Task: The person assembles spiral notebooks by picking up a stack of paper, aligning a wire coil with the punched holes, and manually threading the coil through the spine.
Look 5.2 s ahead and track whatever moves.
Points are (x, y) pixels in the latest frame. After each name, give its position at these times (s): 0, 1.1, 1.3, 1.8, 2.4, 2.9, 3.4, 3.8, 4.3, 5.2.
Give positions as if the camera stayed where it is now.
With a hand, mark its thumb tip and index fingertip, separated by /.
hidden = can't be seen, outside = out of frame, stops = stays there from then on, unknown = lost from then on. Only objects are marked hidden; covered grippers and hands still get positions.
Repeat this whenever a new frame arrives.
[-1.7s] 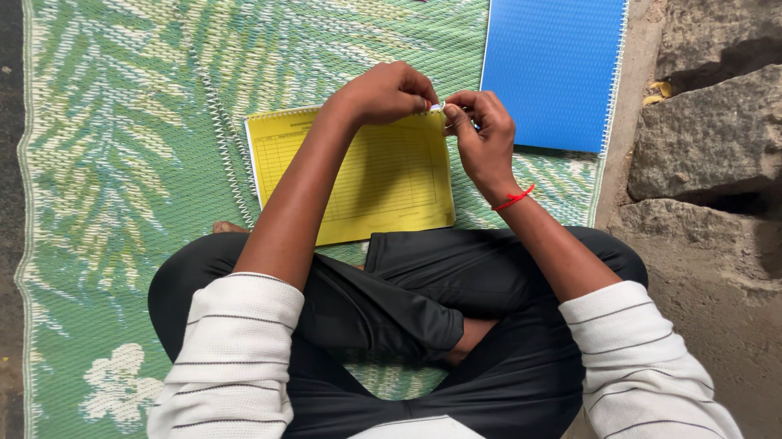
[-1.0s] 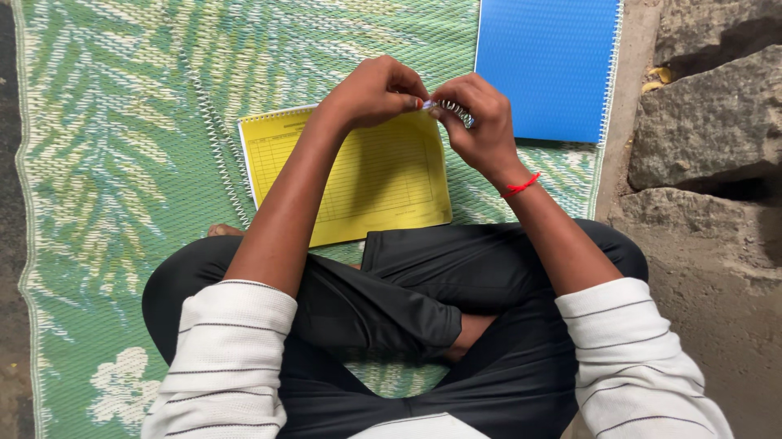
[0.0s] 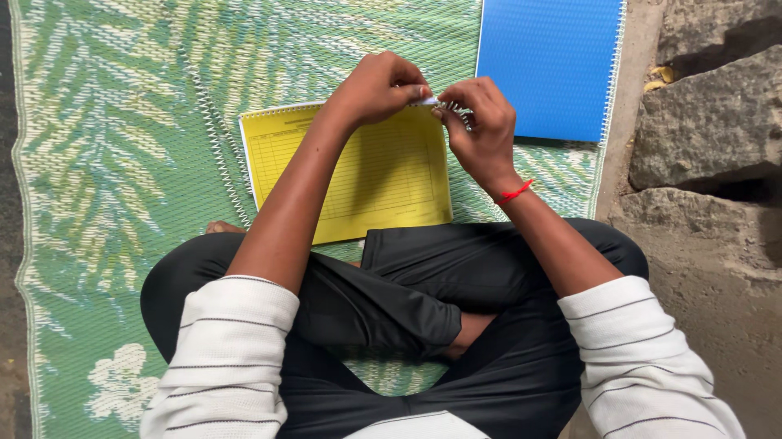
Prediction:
black-and-white spiral coil: (462, 115) (439, 100) (437, 99) (438, 100) (441, 101) (438, 102) (442, 97) (457, 104) (462, 100) (442, 96)
left hand: (424, 92)/(426, 90) (408, 91)/(422, 91) (407, 91)/(425, 91) (418, 97)/(426, 91) (420, 101)/(425, 93) (414, 99)/(426, 94) (416, 95)/(430, 93) (425, 108)/(427, 99) (430, 109)/(429, 100) (429, 99)/(429, 92)

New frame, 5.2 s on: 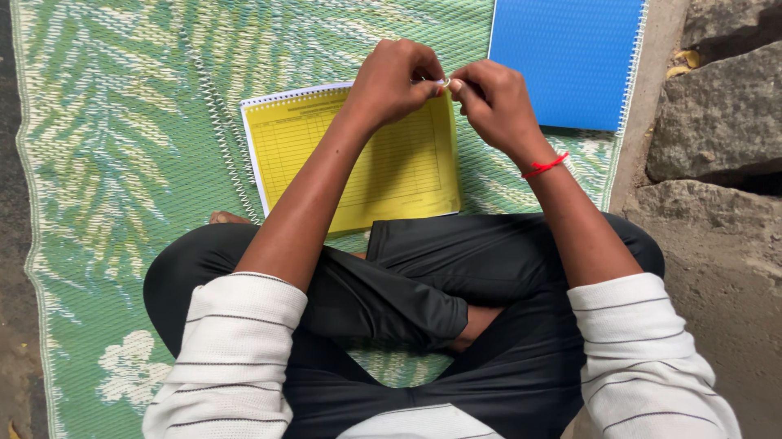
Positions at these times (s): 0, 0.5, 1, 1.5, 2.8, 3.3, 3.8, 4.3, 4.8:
yellow-covered stack of punched paper: (352, 156) (352, 156) (352, 158) (353, 155) (354, 156) (369, 153) (360, 164) (357, 170) (355, 175)
black-and-white spiral coil: (452, 83) (451, 85) (476, 88) (484, 78) (460, 72) (470, 63) (469, 73) (460, 77) (452, 77)
left hand: (439, 86)/(438, 79) (439, 91)/(437, 84) (442, 85)/(439, 76) (444, 76)/(439, 71) (428, 82)/(441, 63) (407, 90)/(430, 66) (447, 73)/(444, 71) (442, 80)/(443, 60) (433, 82)/(435, 69)
right hand: (454, 84)/(453, 84) (451, 82)/(452, 83) (452, 88)/(457, 80) (466, 69)/(456, 60) (460, 79)/(458, 76) (472, 68)/(471, 56) (459, 79)/(461, 64) (453, 80)/(457, 72) (460, 76)/(456, 81)

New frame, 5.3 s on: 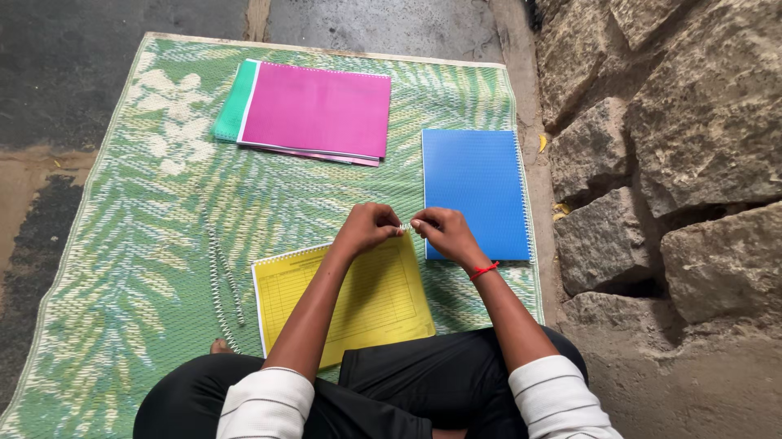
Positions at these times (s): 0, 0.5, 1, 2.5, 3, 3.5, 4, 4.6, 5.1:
black-and-white spiral coil: (408, 227) (411, 229) (413, 228) (421, 223) (424, 220) (413, 223) stops

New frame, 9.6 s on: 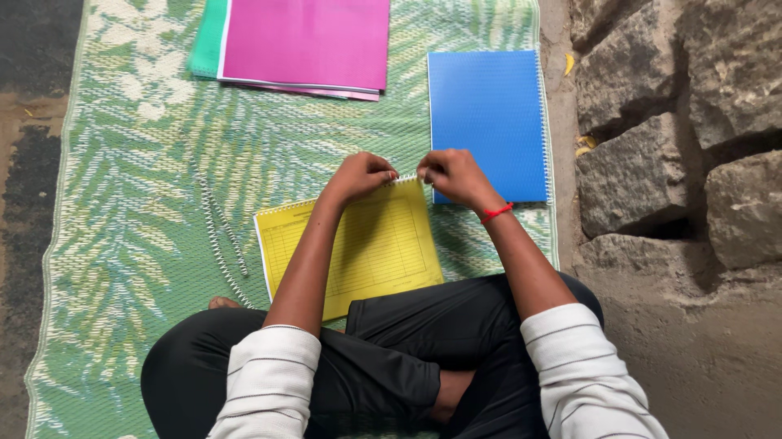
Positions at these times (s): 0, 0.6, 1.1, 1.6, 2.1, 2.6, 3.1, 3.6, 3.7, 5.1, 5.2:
black-and-white spiral coil: (414, 177) (427, 167) (434, 168) (432, 165) (429, 164) (418, 168) (424, 165) (428, 167) (415, 170) stops

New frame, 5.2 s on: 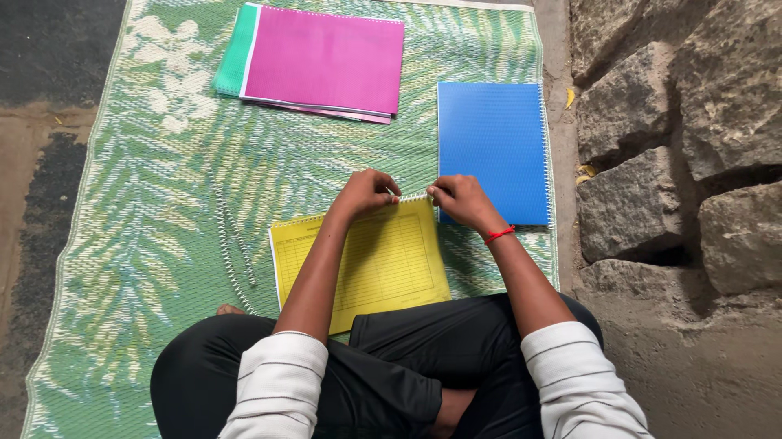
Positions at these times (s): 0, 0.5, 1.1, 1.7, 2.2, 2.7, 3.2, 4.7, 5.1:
yellow-covered stack of punched paper: (359, 266) (359, 267) (359, 268) (369, 241) (379, 216) (378, 139) (374, 156) (381, 226) (361, 247)
black-and-white spiral coil: (420, 196) (421, 197) (420, 200) (451, 175) (500, 163) (487, 172) (470, 185) (464, 188) (443, 213)
left hand: (393, 200)/(397, 193) (393, 201)/(397, 193) (392, 210)/(396, 196) (376, 181)/(394, 172) (287, 155)/(241, 93) (319, 161)/(312, 154) (323, 181)/(319, 170) (325, 233)/(316, 220) (386, 175)/(390, 162)
right hand: (429, 188)/(432, 191) (430, 194)/(435, 191) (414, 211)/(417, 198) (426, 194)/(427, 166) (463, 183)/(457, 174) (447, 176)/(449, 169) (436, 187)/(437, 180) (442, 238)/(447, 234) (420, 255)/(421, 237)

